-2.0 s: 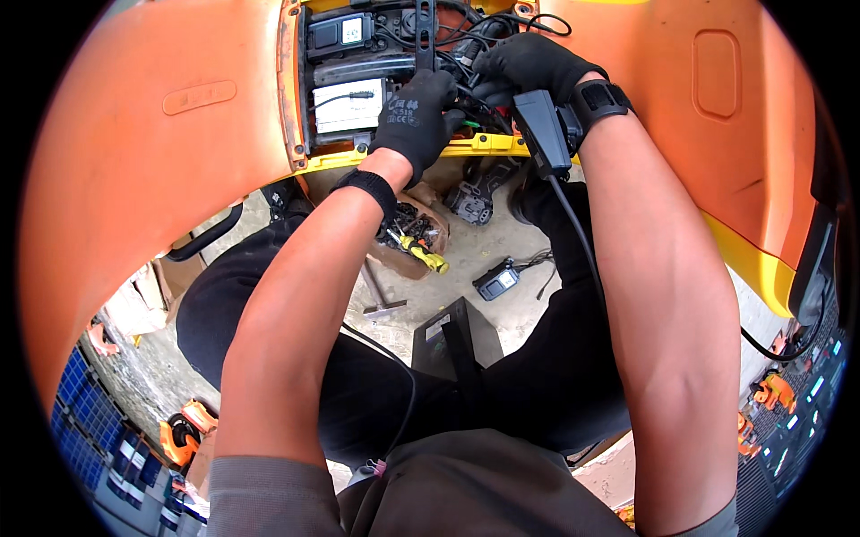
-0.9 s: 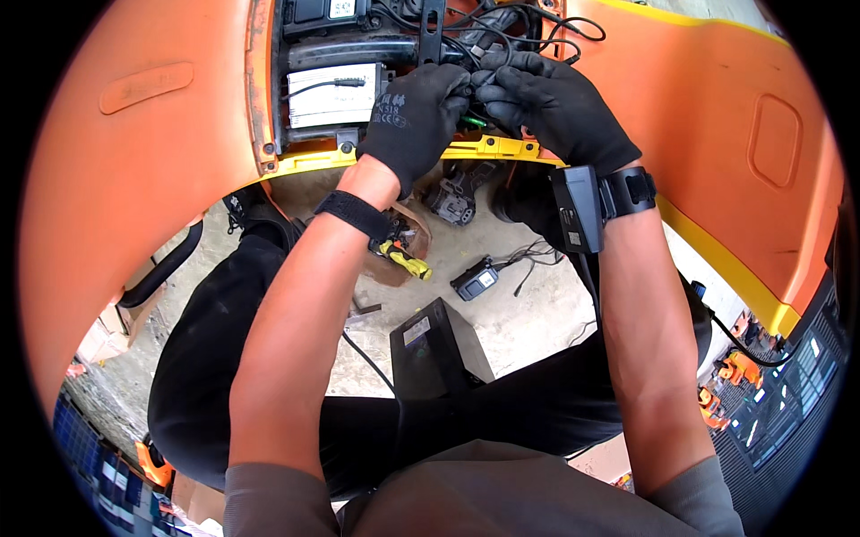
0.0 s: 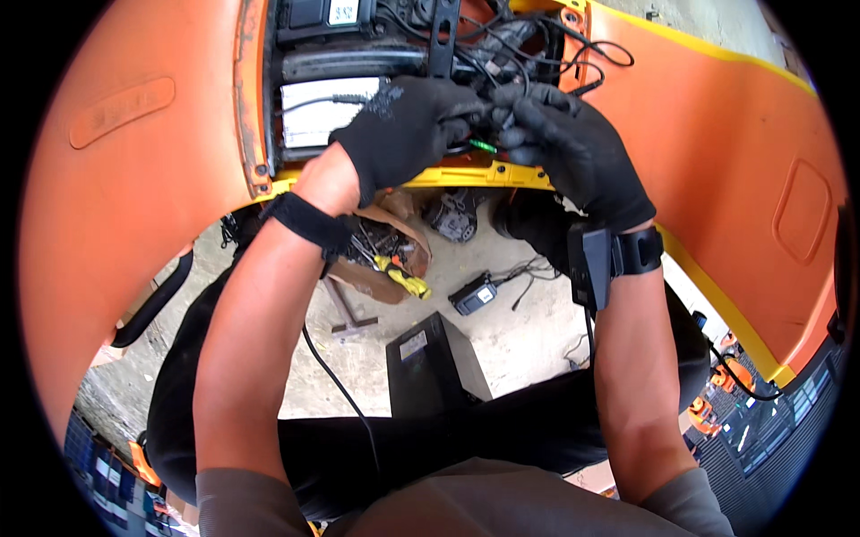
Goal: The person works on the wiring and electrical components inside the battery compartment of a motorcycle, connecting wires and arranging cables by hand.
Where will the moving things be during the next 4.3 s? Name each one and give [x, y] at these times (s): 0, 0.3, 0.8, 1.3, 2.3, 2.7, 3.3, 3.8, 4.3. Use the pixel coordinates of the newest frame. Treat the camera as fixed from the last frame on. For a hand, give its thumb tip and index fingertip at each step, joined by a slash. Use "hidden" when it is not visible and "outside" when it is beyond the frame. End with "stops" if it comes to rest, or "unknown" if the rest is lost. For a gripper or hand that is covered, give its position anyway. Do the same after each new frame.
right hand: [530, 99]/[503, 98] [524, 94]/[504, 90] [527, 89]/[511, 90] [517, 126]/[517, 93] [522, 90]/[511, 96] [521, 94]/[512, 94] [518, 99]/[510, 96] [510, 101]/[508, 101] [509, 104]/[509, 106]

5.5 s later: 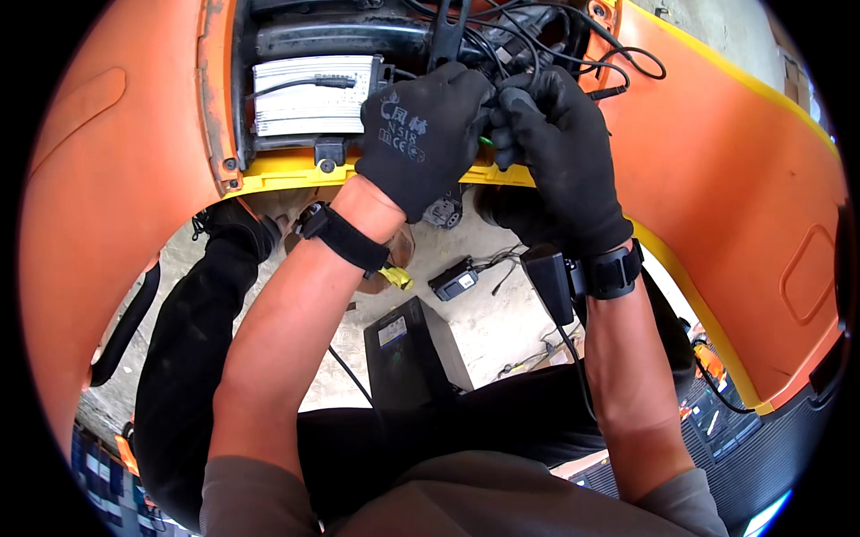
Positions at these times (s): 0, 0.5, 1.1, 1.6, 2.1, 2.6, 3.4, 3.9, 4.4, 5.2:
black wiring harness with connectors: [500, 75] [504, 85] [515, 65] [491, 69] [488, 78] [491, 69] [485, 70] [493, 71] [493, 61] [500, 51]
left hand: [469, 112]/[479, 91] [462, 97]/[463, 59] [500, 101]/[488, 89] [467, 108]/[461, 90] [466, 120]/[458, 93] [477, 78]/[449, 67] [469, 119]/[462, 89] [509, 144]/[499, 129] [466, 79]/[482, 74] [470, 62]/[472, 46]
right hand: [515, 102]/[507, 105] [564, 89]/[543, 91] [562, 304]/[572, 271] [544, 343]/[561, 315] [498, 396]/[496, 389] [502, 399]/[504, 392] [505, 399]/[500, 376] [500, 388]/[493, 359] [508, 387]/[507, 373] [502, 391]/[501, 375]

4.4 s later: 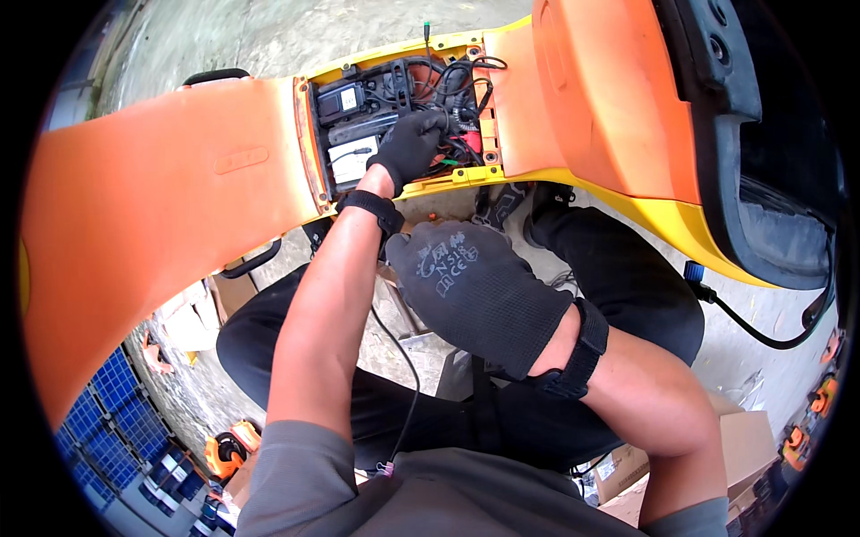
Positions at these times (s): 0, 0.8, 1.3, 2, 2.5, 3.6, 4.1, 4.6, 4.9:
short black controller cable with plug: [356, 152] [356, 152] [356, 152] [356, 152] [356, 152] [342, 115] [364, 121] stops
black wiring harness with connectors: [451, 114] [448, 106] [436, 122] [444, 125] [435, 119] [439, 108] [437, 106] [413, 97] [405, 96]
left hand: [438, 131]/[450, 124] [433, 120]/[430, 111] [413, 118]/[407, 133] [420, 145]/[430, 152] [435, 164]/[438, 155] [341, 119]/[343, 110] [366, 123]/[365, 113] stops
right hand: [423, 277]/[418, 263] [416, 277]/[414, 264] [416, 266]/[416, 257] [423, 233]/[425, 214] [416, 154]/[437, 153] [431, 121]/[431, 135] [434, 116]/[437, 128] [405, 121]/[404, 117] [390, 134]/[383, 118]

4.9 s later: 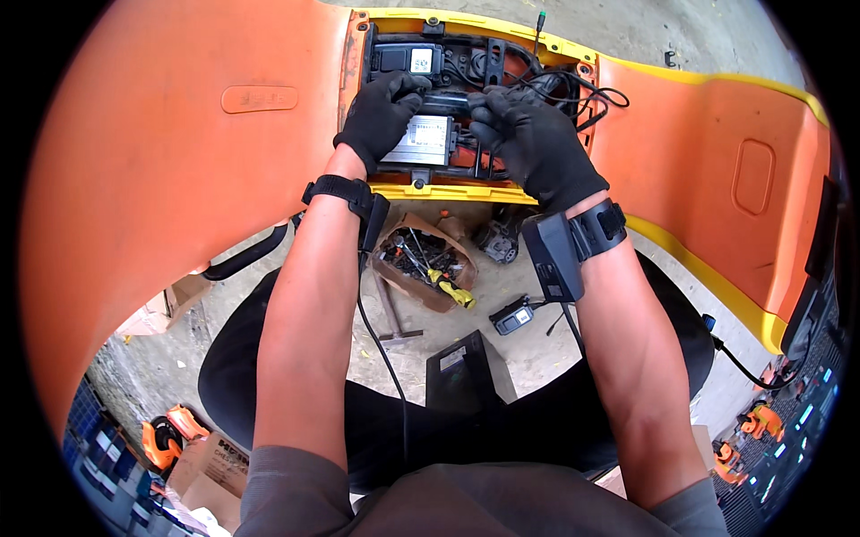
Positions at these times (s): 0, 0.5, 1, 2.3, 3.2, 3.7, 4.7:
right hand: [481, 123]/[478, 101] [489, 95]/[455, 91] [458, 87]/[452, 80] [457, 94]/[451, 85] [457, 92]/[456, 81] [453, 89]/[453, 82] [450, 90]/[445, 93]

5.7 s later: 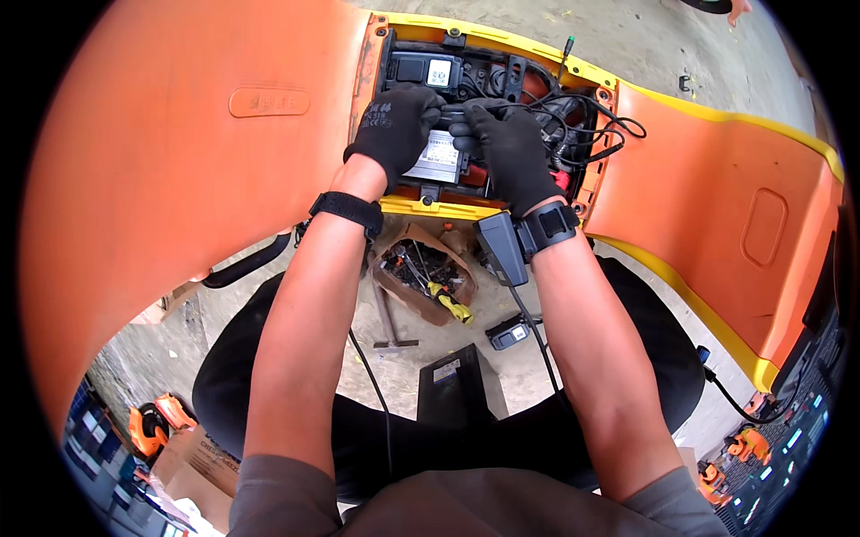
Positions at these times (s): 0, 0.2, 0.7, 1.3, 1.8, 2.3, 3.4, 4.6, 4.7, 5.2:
short black controller cable with plug: [445, 109] [441, 114] [453, 131] [482, 137] hidden hidden hidden hidden hidden hidden
black wiring harness with connectors: [537, 107] [540, 114] [543, 131] [539, 131] [540, 140] stops
left hand: [432, 110]/[433, 106] [429, 118]/[435, 112] [433, 130]/[437, 122] [482, 165]/[467, 133] [481, 170]/[480, 133] [458, 262]/[471, 204] [483, 179]/[479, 128] [444, 186]/[443, 151] [446, 188]/[445, 153] [454, 200]/[455, 154]
right hand: [471, 109]/[460, 112] [462, 115]/[454, 117] [502, 140]/[490, 143] [511, 144]/[501, 163] [518, 315]/[529, 300] [488, 339]/[485, 333] [472, 334]/[473, 331] [460, 332]/[461, 328] [460, 330]/[461, 327] [458, 326]/[455, 319]

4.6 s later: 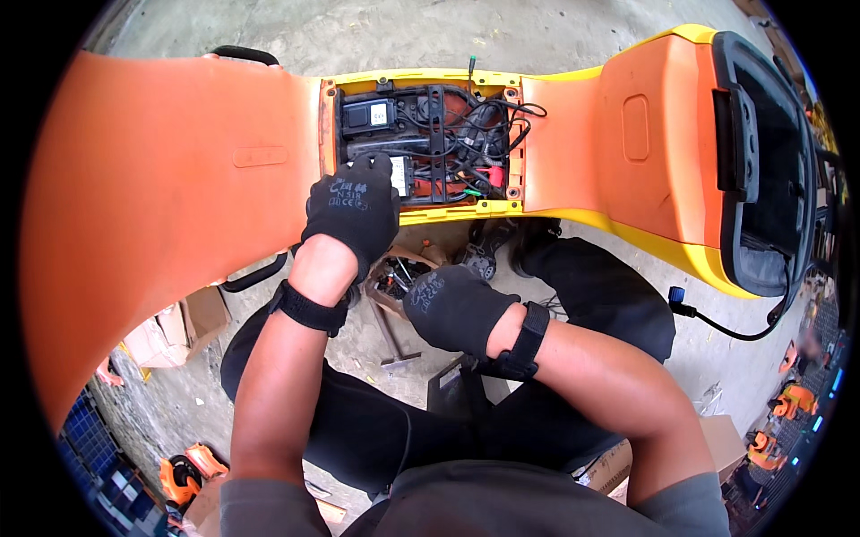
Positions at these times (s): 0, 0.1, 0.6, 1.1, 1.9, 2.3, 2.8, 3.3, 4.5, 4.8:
left hand: [386, 195]/[381, 170] [388, 196]/[384, 172] [396, 203]/[392, 171] [427, 203]/[422, 169] [466, 178]/[469, 150] [465, 195]/[467, 144] [460, 160]/[465, 143] [464, 196]/[470, 157] [458, 180]/[467, 168] [457, 190]/[467, 164]
right hand: [425, 310]/[426, 308] [425, 309]/[426, 307] [420, 304]/[419, 300] [420, 318]/[417, 317] [429, 310]/[424, 305] [420, 313]/[420, 315] [421, 307]/[420, 311] [416, 309]/[415, 311] [412, 304]/[411, 307] [406, 306]/[409, 306]

